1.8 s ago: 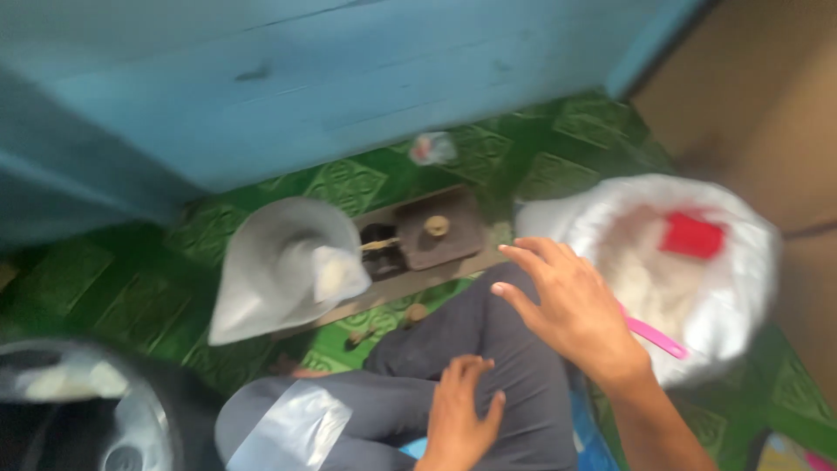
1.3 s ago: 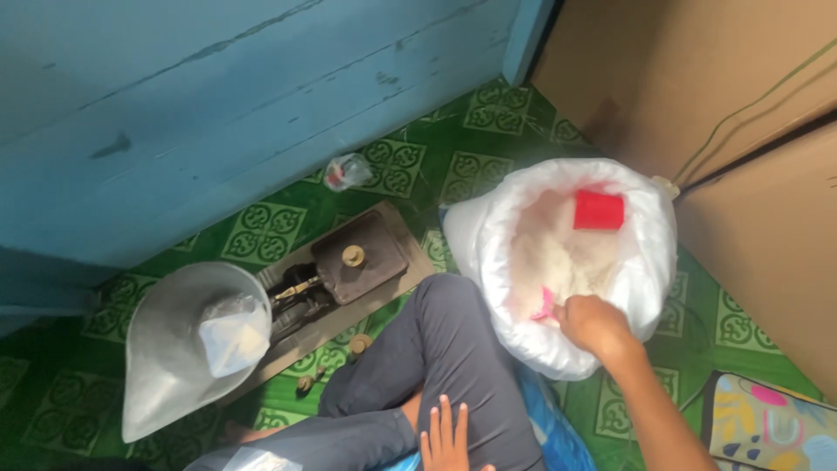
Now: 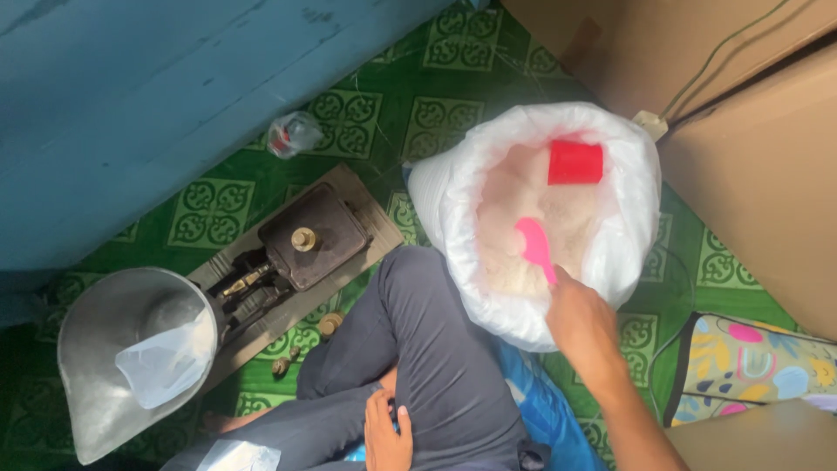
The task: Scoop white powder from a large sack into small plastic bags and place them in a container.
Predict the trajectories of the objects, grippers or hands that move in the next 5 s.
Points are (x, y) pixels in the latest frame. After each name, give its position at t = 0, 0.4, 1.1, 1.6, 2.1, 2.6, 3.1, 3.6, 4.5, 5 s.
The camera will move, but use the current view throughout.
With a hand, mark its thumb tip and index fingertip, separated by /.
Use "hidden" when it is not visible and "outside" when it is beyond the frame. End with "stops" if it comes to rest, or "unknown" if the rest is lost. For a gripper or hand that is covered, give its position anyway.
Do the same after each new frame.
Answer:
pink plastic spoon: (539, 251) (509, 233) (540, 258) (532, 268) (547, 266) (554, 265) (521, 276) (389, 335) (208, 413) (152, 424)
small clear plastic bag of powder: (167, 360) (167, 360) (167, 360) (167, 360) (167, 360) (167, 360) (167, 360) (167, 360) (167, 360) (177, 378)
left hand: (401, 409)/(394, 393) (402, 406)/(395, 395) (401, 408)/(393, 395) (400, 410)/(394, 398) (400, 410)/(393, 399) (401, 411)/(394, 399) (401, 412)/(393, 401) (397, 414)/(388, 409) outside (152, 345)/(162, 348)
right hand: (564, 295)/(551, 278) (527, 259)/(517, 242) (567, 288)/(565, 273) (568, 292)/(557, 288) (569, 295)/(570, 280) (573, 294)/(575, 279) (552, 304)/(558, 286) (441, 348)/(443, 326) (273, 399)/(276, 373) (226, 407)/(229, 379)

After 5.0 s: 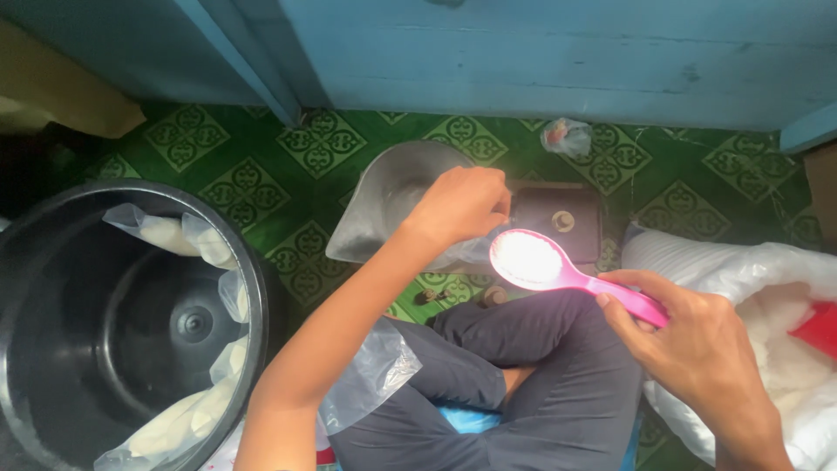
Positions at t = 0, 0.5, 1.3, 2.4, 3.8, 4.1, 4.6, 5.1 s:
pink plastic spoon: (568, 275) (534, 255) (503, 238) (483, 253) (714, 321) outside (776, 397) (738, 370)
small clear plastic bag of powder: (468, 249) (455, 245) (449, 234) (466, 235) stops
left hand: (499, 215)/(498, 222) (496, 211)/(501, 215) (432, 240)/(453, 199) (450, 265)/(461, 212) (521, 343)/(510, 306) (605, 466)/(610, 407) outside/(602, 418) outside/(603, 419)
right hand: (607, 303)/(607, 285) (567, 273)/(566, 264) (529, 248)/(532, 242) (504, 275)/(504, 260) (750, 366)/(759, 347) outside (793, 444)/(789, 418) (751, 401)/(729, 375)

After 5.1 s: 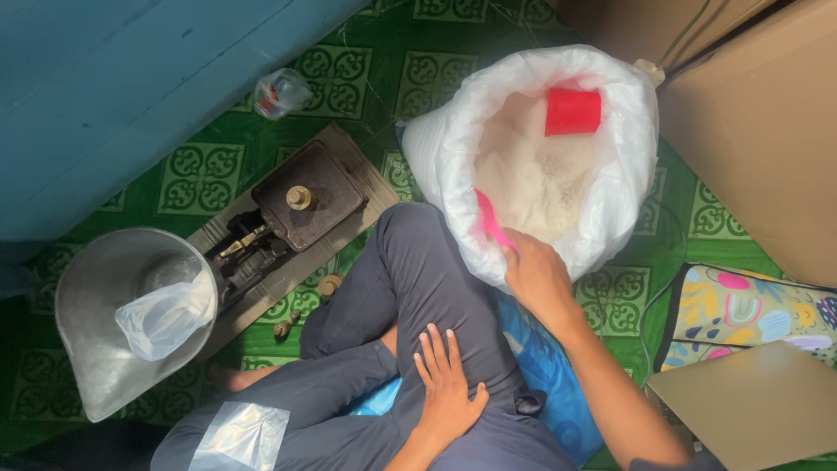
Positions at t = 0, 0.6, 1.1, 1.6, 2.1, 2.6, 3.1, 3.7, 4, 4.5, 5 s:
pink plastic spoon: (492, 225) (522, 213) (534, 221) (524, 222) (540, 215) (546, 212) (532, 211) (426, 242) (303, 288) (180, 350) (154, 345)
left hand: (482, 383)/(448, 332) (482, 382)/(448, 331) (481, 382)/(448, 331) (482, 382)/(448, 331) (480, 382)/(447, 331) (480, 382)/(447, 330) (480, 383)/(447, 330) (410, 393)/(382, 343) (248, 430)/(224, 399) (40, 464)/(23, 403) outside/(14, 371)
right hand: (510, 246)/(492, 233) (548, 238)/(542, 219) (567, 240)/(562, 234) (567, 241)/(553, 246) (563, 241)/(565, 225) (564, 238)/(568, 223) (558, 237)/(560, 225) (465, 260)/(470, 240) (339, 300)/(341, 276) (205, 355)/(209, 333) (169, 351)/(185, 324)

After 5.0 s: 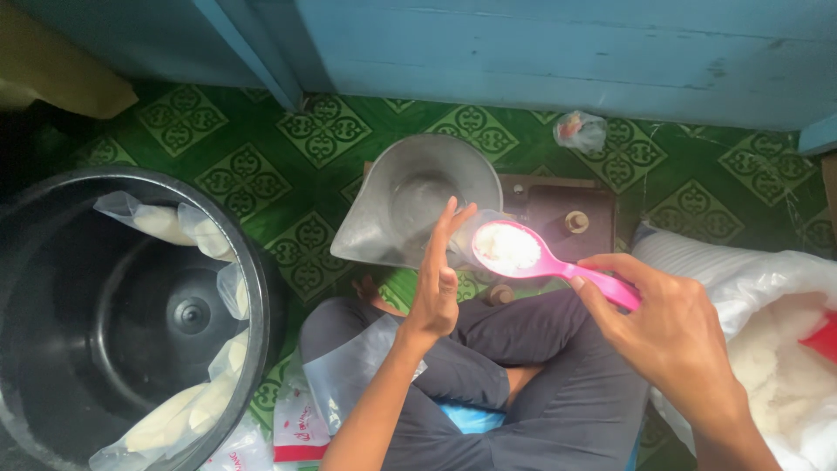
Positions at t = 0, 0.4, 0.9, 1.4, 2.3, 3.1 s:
pink plastic spoon: (545, 264) (531, 255) (518, 248) (519, 247) (516, 244) (491, 244)
left hand: (446, 274)/(453, 200) (450, 276)/(468, 209) (460, 290)/(482, 220) (464, 290)/(484, 224) (466, 291)/(482, 220) (464, 273)/(455, 213)
right hand: (578, 284)/(581, 270) (559, 269)/(562, 257) (543, 258)/(546, 250) (542, 258)/(546, 249) (539, 257)/(543, 247) (516, 272)/(518, 253)

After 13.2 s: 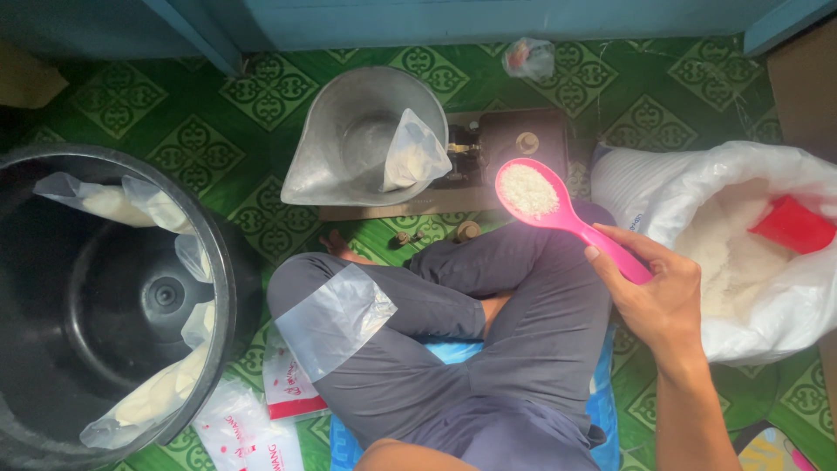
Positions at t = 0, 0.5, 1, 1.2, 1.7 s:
pink plastic spoon: (565, 217) (562, 217) (557, 208) (549, 198) (521, 170)
right hand: (591, 250)/(597, 230) (587, 248)/(592, 228) (583, 239)/(591, 217) (578, 228)/(585, 208) (552, 194)/(555, 172)

